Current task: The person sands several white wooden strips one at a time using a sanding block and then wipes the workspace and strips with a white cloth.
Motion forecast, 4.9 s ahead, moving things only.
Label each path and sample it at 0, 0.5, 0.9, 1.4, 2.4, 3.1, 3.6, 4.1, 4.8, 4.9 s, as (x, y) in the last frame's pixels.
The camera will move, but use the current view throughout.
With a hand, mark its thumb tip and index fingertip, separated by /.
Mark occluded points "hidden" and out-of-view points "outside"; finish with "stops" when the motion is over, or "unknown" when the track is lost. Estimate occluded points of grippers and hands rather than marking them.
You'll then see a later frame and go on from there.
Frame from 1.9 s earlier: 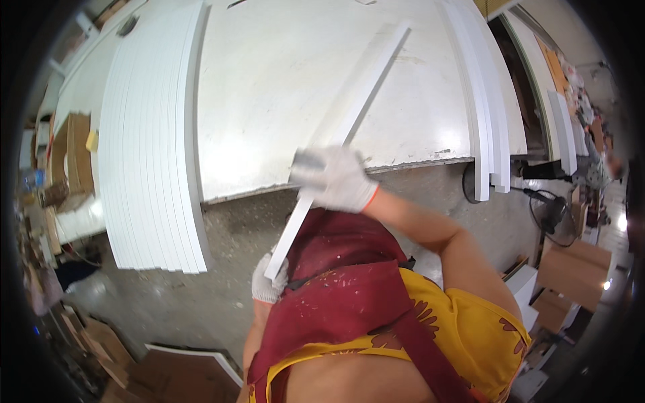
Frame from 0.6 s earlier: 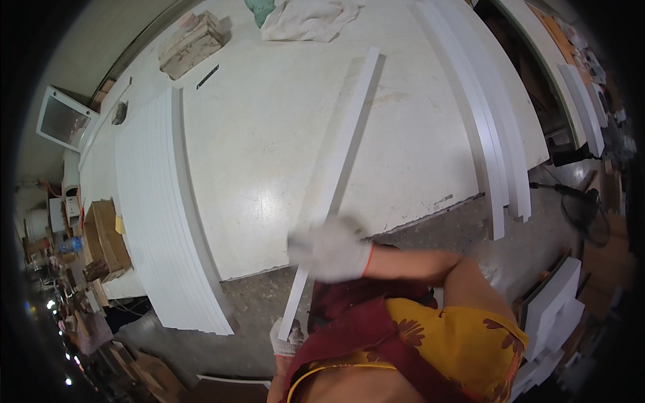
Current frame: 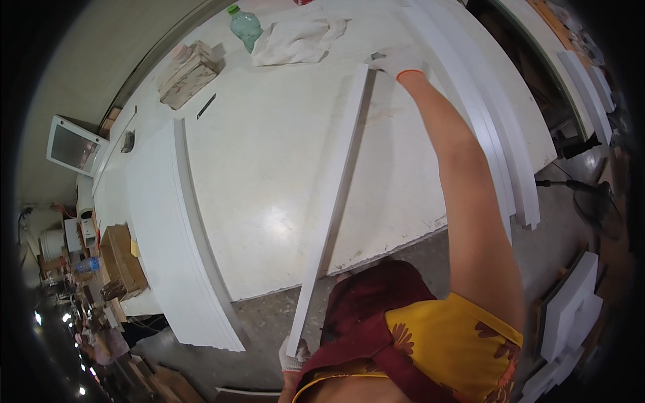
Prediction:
long white wooden strip: (333, 193) (345, 201) (345, 193) (353, 211) (332, 232) (329, 238) (336, 228) (331, 234) (329, 235) (326, 237)
gray sanding block: (378, 58) (366, 64) (328, 225) (372, 59) (290, 306) (288, 334) (286, 321) (291, 313) (326, 273) (357, 207)
left hand: (292, 339)/(301, 343) (291, 342)/(298, 332) (285, 337)/(293, 332) (283, 339)/(298, 330) (293, 309)/(303, 291) (306, 308)/(308, 291) (312, 304)/(311, 290) (298, 304)/(301, 295) (290, 312)/(300, 291) (291, 314)/(300, 292)
right hand: (370, 61)/(371, 52) (359, 78)/(361, 63) (336, 237)/(319, 219) (368, 68)/(372, 55) (296, 317)/(288, 313) (301, 342)/(286, 340) (300, 335)/(285, 323) (304, 326)/(288, 317) (333, 291)/(321, 281) (353, 226)/(349, 204)

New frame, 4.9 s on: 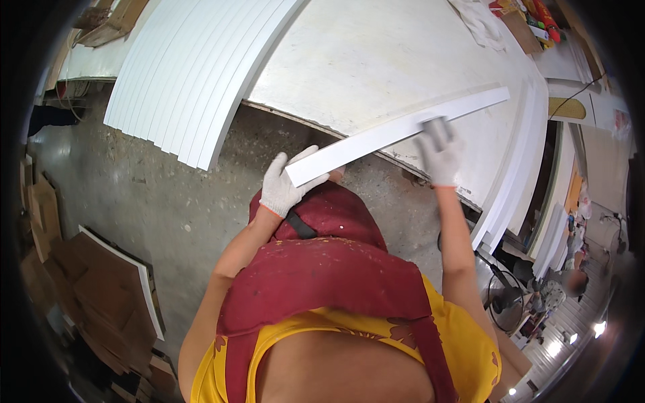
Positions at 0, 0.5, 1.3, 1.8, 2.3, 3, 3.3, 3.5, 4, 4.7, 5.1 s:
long white wooden strip: (407, 126) (415, 131) (402, 132) (382, 124) (384, 128) (391, 121) (424, 127) (388, 128) (394, 128) (409, 130) (384, 132)
gray sanding block: (435, 131) (329, 147) (301, 166) (501, 101) (495, 100) (505, 101) (502, 94) (501, 96) (417, 137) (500, 94) (446, 102)
left hand: (293, 163)/(316, 150) (310, 180)/(307, 154) (271, 196)/(271, 180) (252, 207)/(250, 180) (262, 213)/(266, 184) (260, 206)/(271, 183) (264, 213)/(266, 179) (268, 215)/(267, 180) (269, 211)/(260, 191) (261, 225)/(262, 202) (274, 213)/(288, 197)
right hand: (418, 140)/(430, 125) (317, 173)/(315, 154) (296, 197)/(297, 183) (494, 102)/(500, 101) (485, 101)/(488, 96) (494, 99)/(498, 96) (499, 94)/(505, 92) (494, 98)/(501, 96) (413, 152)/(414, 138) (491, 95)/(499, 89) (433, 106)/(441, 92)

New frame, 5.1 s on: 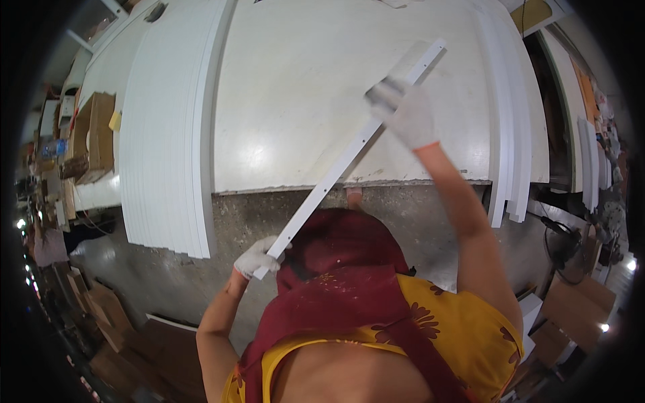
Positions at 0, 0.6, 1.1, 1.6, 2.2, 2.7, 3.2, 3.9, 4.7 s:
long white wooden strip: (350, 154) (356, 150) (350, 152) (342, 166) (342, 147) (340, 155) (332, 157) stops
gray sanding block: (384, 95) (294, 197) (295, 191) (348, 126) (294, 189) (274, 246) (388, 45) (397, 46) (411, 35)
left hand: (277, 270)/(289, 250) (275, 240)/(292, 234) (278, 242)/(298, 231) (284, 239)/(303, 231) (281, 224)/(303, 224) (284, 275)/(291, 254) (262, 300)/(267, 280) (258, 297)/(262, 287) (256, 276)/(258, 270)
right hand: (372, 108)/(373, 88) (292, 224)/(291, 211) (294, 211)/(293, 198) (333, 147)/(342, 120) (299, 214)/(288, 199) (282, 266)/(273, 256) (379, 56)/(385, 40) (384, 56)/(392, 45) (405, 40)/(411, 32)

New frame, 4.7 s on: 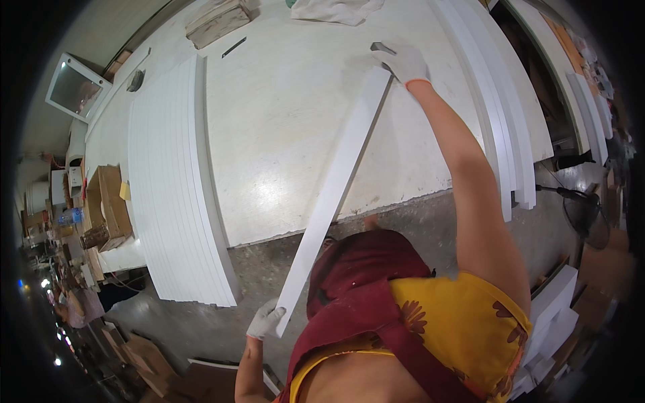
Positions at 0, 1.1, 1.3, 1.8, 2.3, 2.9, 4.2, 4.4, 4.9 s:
long white wooden strip: (334, 187) (335, 171) (336, 174) (343, 178) (320, 234) (303, 242) (291, 251) (278, 253) (274, 257)
gray sanding block: (381, 48) (379, 49) (367, 46) (309, 218) (296, 216) (260, 336) (257, 358) (251, 338) (252, 341)
left hand: (284, 312)/(286, 306) (289, 303)/(295, 311) (289, 307)/(296, 315) (292, 303)/(295, 310) (285, 302)/(302, 301) (277, 312)/(285, 296) (271, 313)/(289, 297) (250, 298)/(272, 290) (261, 313)/(266, 294)
right hand: (376, 56)/(381, 45) (375, 50)/(376, 45) (368, 46)/(367, 41) (315, 234)/(306, 224) (303, 236)/(291, 218) (286, 354)/(274, 346) (284, 365)/(260, 368) (279, 352)/(254, 352) (273, 352)/(249, 349)

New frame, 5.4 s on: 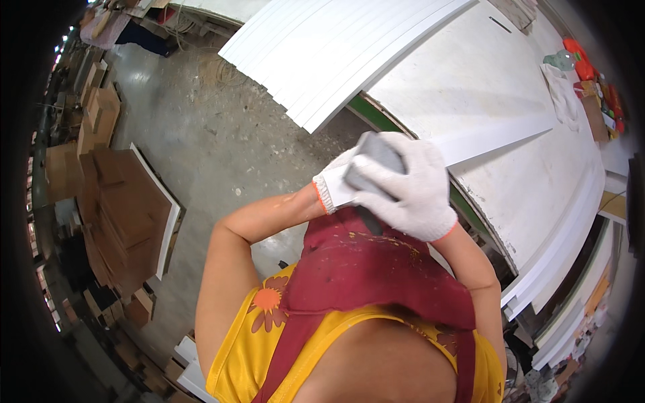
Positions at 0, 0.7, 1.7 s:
gray sanding block: (374, 166) (362, 164) (401, 140)
left hand: (373, 152)/(395, 151) (372, 149)/(399, 152) (370, 149)/(391, 174)
right hand: (361, 199)/(356, 165) (358, 194)/(352, 159) (385, 174)/(395, 152)

